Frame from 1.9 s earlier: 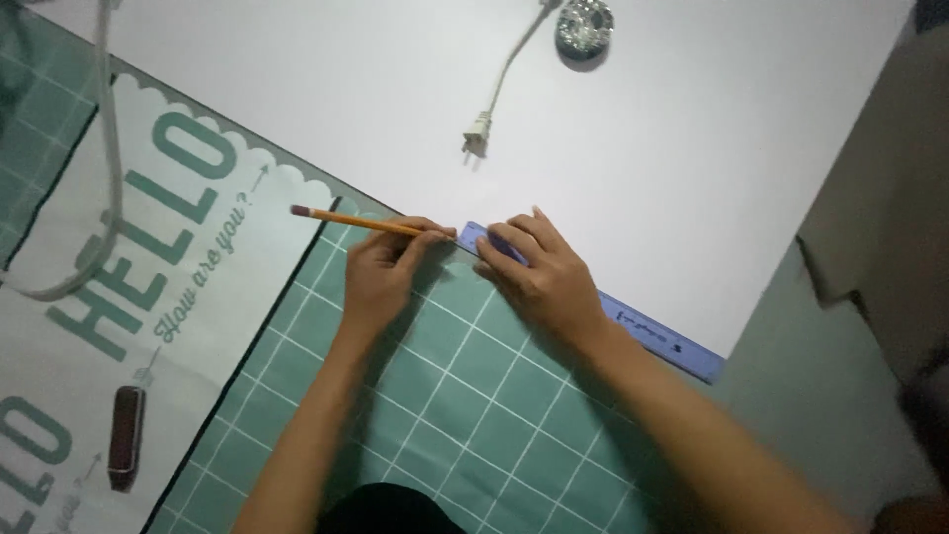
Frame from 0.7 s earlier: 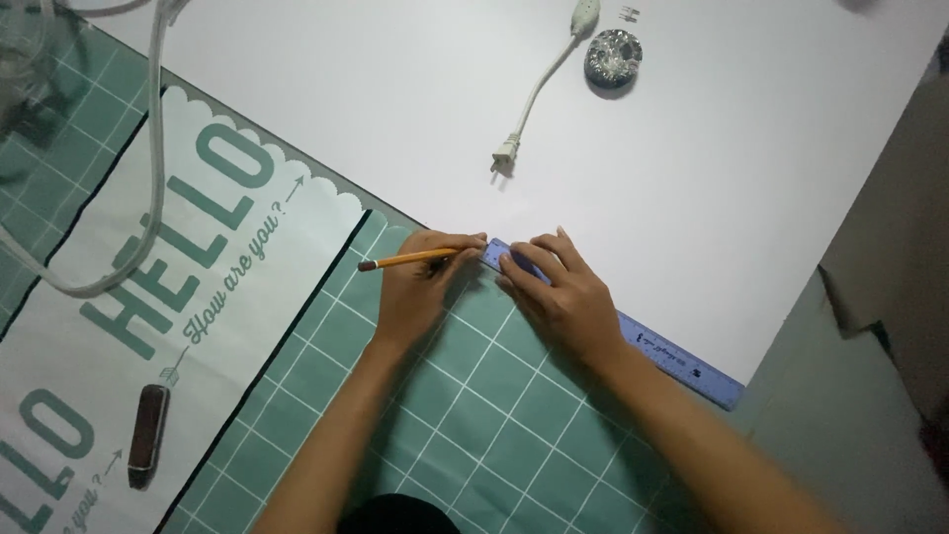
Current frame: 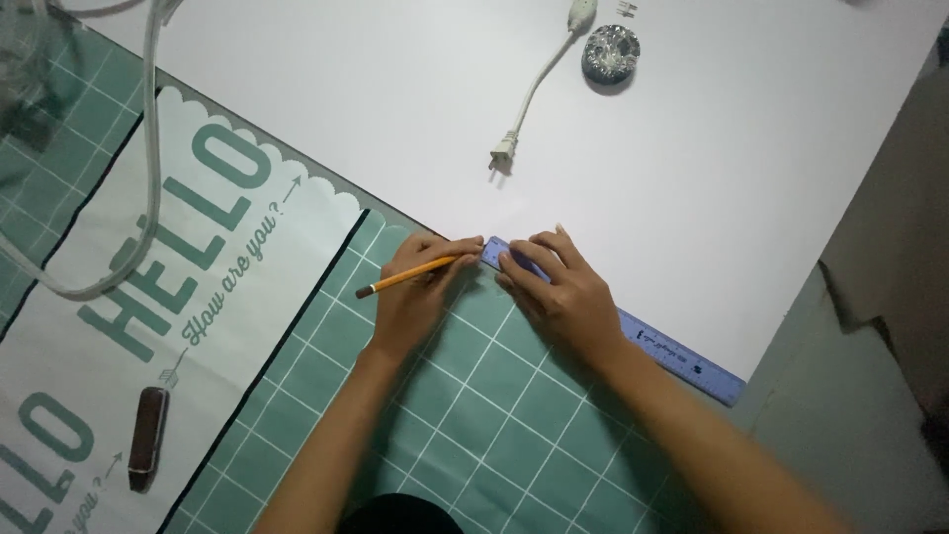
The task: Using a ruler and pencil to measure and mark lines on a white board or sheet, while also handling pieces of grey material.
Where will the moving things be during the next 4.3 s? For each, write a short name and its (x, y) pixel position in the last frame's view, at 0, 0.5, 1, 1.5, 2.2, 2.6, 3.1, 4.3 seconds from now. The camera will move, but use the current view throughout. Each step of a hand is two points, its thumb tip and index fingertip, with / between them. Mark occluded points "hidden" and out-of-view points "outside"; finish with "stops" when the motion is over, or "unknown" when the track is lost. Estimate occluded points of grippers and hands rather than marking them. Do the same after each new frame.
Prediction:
orange pencil: (418, 271) (408, 263) (508, 158) (632, 212) (580, 204) (572, 197) (580, 200) (835, 275)
grey sheet material: (899, 260) (899, 260) (899, 260) (899, 260) outside outside hidden outside
left hand: (477, 254)/(475, 250) (462, 260)/(469, 255) (514, 219)/(511, 182) (603, 245)/(600, 216) (566, 252)/(560, 225) (560, 252)/(552, 223) (569, 253)/(554, 229) (667, 341)/(672, 298)
right hand: (502, 278)/(495, 257) (501, 278)/(497, 260) (514, 249)/(509, 214) (652, 210)/(642, 211) (909, 249)/outside outside unknown

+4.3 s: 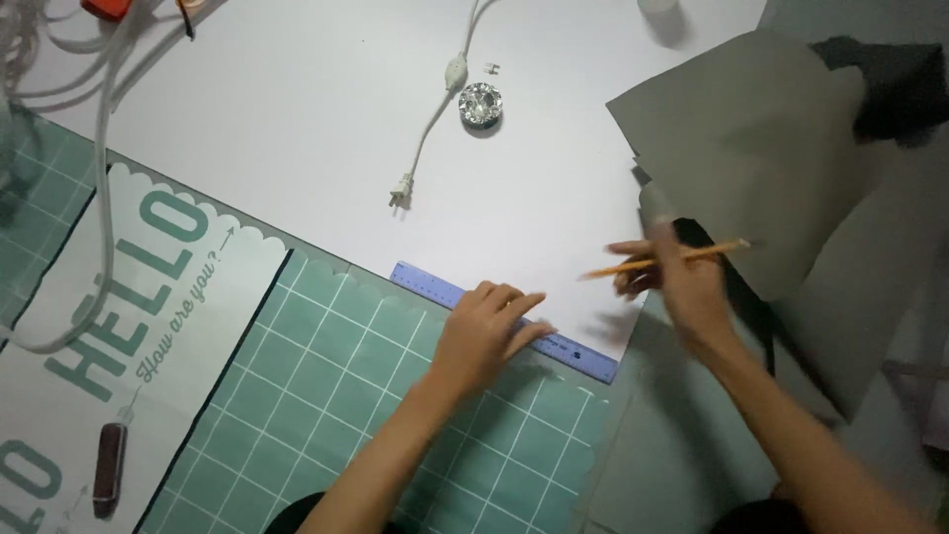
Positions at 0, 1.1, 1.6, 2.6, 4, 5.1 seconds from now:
orange pencil: (667, 260) (733, 248) (943, 205) (753, 275) (748, 313) (733, 328)
blue plastic ruler: (503, 322) (494, 320) (491, 325) (547, 279) (623, 264) (572, 355)
grey sheet material: (793, 185) (781, 189) (872, 169) (867, 188) stops
left hand: (550, 329)/(549, 292) (518, 338)/(515, 312) (521, 347)/(512, 319) (553, 266)/(553, 247) (588, 335)/(609, 284) (475, 339)/(532, 333)
right hand: (657, 226)/(610, 247) (736, 220)/(697, 230) outside/(896, 163) (706, 230)/(681, 244) (709, 258)/(678, 280) (681, 287)/(678, 284)

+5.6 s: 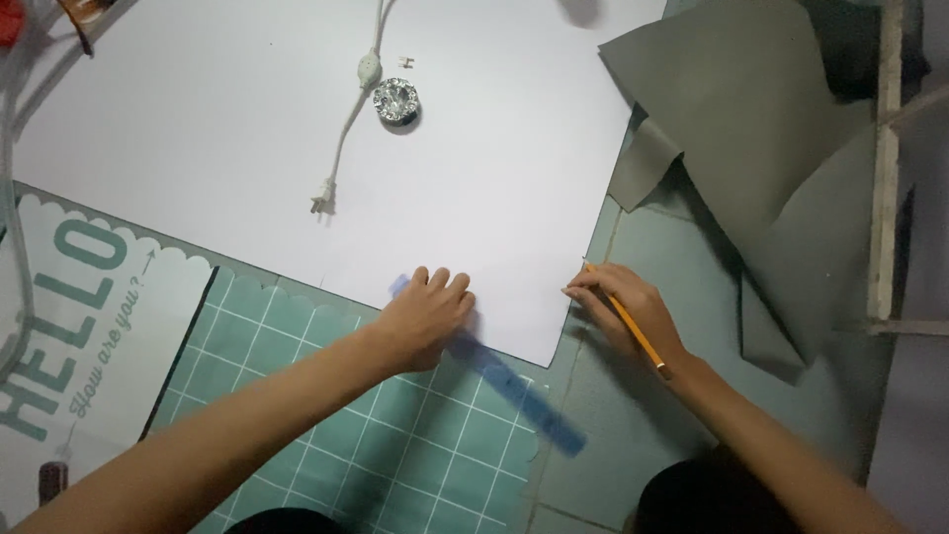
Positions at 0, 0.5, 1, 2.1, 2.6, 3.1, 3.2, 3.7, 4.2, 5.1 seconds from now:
orange pencil: (627, 319) (650, 301) (643, 302) (466, 311) (475, 323) (513, 341) (514, 337) (520, 335) (540, 319) (553, 252)
blue plastic ruler: (486, 365) (531, 253) (542, 248) (579, 260) (581, 259) (583, 262) (580, 261) (580, 263) stops
left hand: (434, 337)/(456, 310) (567, 216)/(589, 217) (503, 299)/(498, 276) (502, 297)/(504, 290) (502, 313)/(516, 307) (537, 324)/(554, 317) (535, 324)/(553, 321) (539, 323)/(558, 320) (559, 306)/(577, 303) (584, 290)/(574, 250)
right hand: (571, 292)/(568, 289) (614, 251)/(596, 261) (621, 252)/(599, 261) (565, 286)/(588, 286) (572, 287)/(582, 290) (570, 305)/(580, 310) (568, 308)/(579, 313) (574, 310)/(582, 315) (578, 312)/(578, 318) (590, 250)/(596, 254)

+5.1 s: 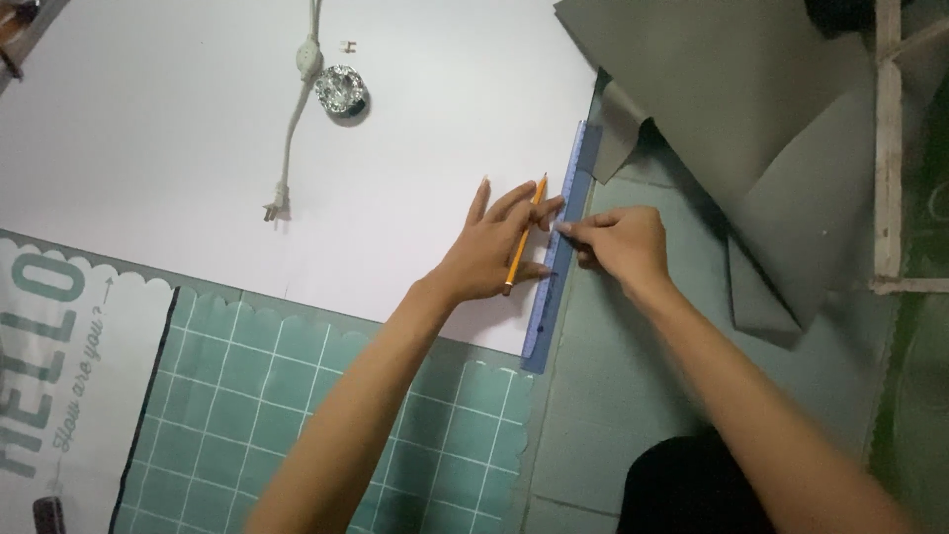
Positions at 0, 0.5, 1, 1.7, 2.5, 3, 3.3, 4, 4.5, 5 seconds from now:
orange pencil: (525, 234) (526, 233) (529, 234) (535, 227) (532, 227) (535, 222) (492, 172) (500, 148) (494, 178) (491, 207)
left hand: (561, 272)/(547, 230) (562, 278)/(549, 231) (567, 268)/(555, 227) (561, 257)/(557, 223) (564, 256)/(555, 223) (562, 243)/(562, 204) (517, 161)/(537, 161) (539, 156)/(530, 158) (535, 184)/(526, 189) (529, 211)/(521, 216)

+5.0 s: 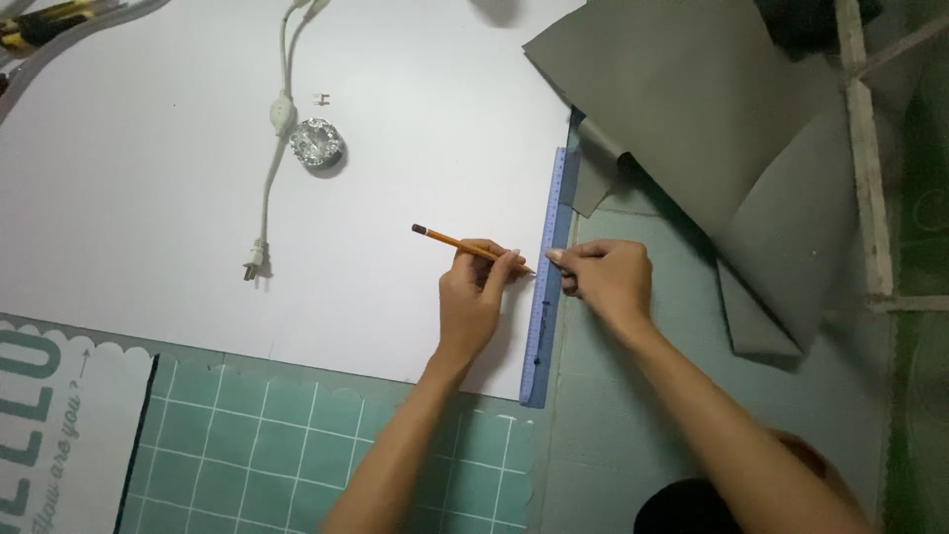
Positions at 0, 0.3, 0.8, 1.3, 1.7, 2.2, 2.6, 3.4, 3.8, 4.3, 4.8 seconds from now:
orange pencil: (474, 251) (479, 250) (485, 251) (483, 252) (472, 247) (631, 295) (655, 274) (684, 271) (632, 248) (614, 250) (614, 249)
blue plastic ruler: (550, 277) (551, 278) (550, 278) (550, 278) (580, 299) (578, 302) (587, 387) (529, 288) (539, 281) stops
left hand: (514, 252)/(506, 257) (520, 251)/(511, 257) (524, 252)/(515, 257) (520, 250)/(513, 256) (515, 248)/(509, 253) (584, 340)/(576, 290) (606, 430)/(600, 395) (508, 299)/(531, 287) (502, 296)/(523, 279) stops
right hand: (557, 256)/(563, 259) (555, 257)/(564, 260) (558, 256)/(566, 259) (558, 257)/(565, 260) (582, 271)/(597, 272) (581, 260)/(571, 256) (626, 233)/(609, 229) (645, 231)/(607, 244) (573, 228)/(569, 244) (569, 226)/(562, 258) (571, 231)/(565, 260)

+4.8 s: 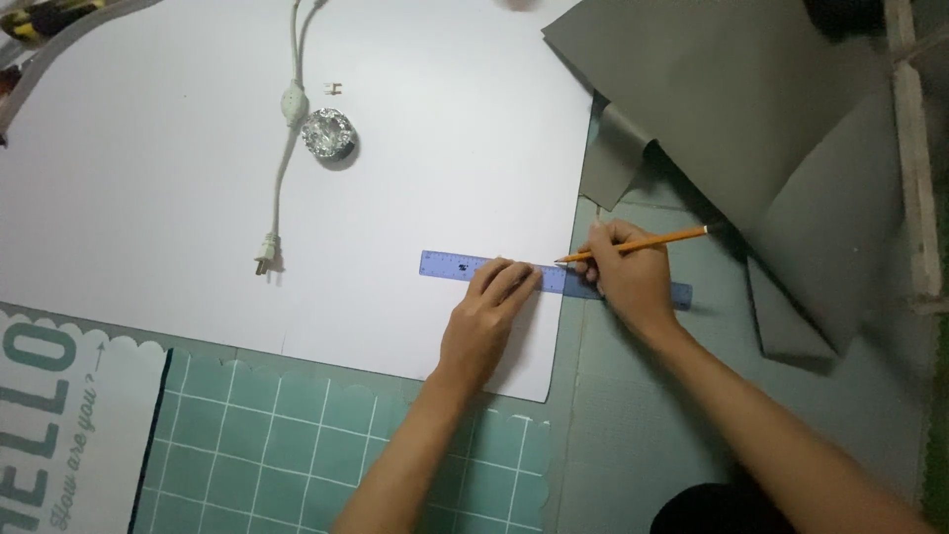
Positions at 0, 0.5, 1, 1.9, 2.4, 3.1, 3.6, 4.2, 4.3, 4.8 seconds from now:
orange pencil: (635, 245) (631, 248) (686, 248) (611, 260) (484, 300) (495, 276) (586, 319) (565, 317) (568, 315) (570, 308)
blue plastic ruler: (556, 280) (556, 278) (545, 286) (466, 337) (211, 361) (180, 335) (290, 348) (289, 351) (288, 351) (251, 323)
left hand: (517, 292)/(538, 273) (516, 292)/(536, 273) (526, 296)/(539, 277) (460, 332)/(467, 327) (218, 373)/(203, 336) (200, 367)/(170, 328) (281, 385)/(286, 353) (290, 370)/(283, 357) (288, 370)/(274, 357) (241, 339)/(239, 325)
right hand: (590, 225)/(583, 256) (582, 230)/(583, 263) (635, 224)/(621, 251) (594, 231)/(604, 256) (448, 277)/(470, 258) (464, 266)/(474, 243) (560, 288)/(570, 270) (545, 292)/(566, 266) (546, 290)/(567, 266) (553, 277)/(568, 259)

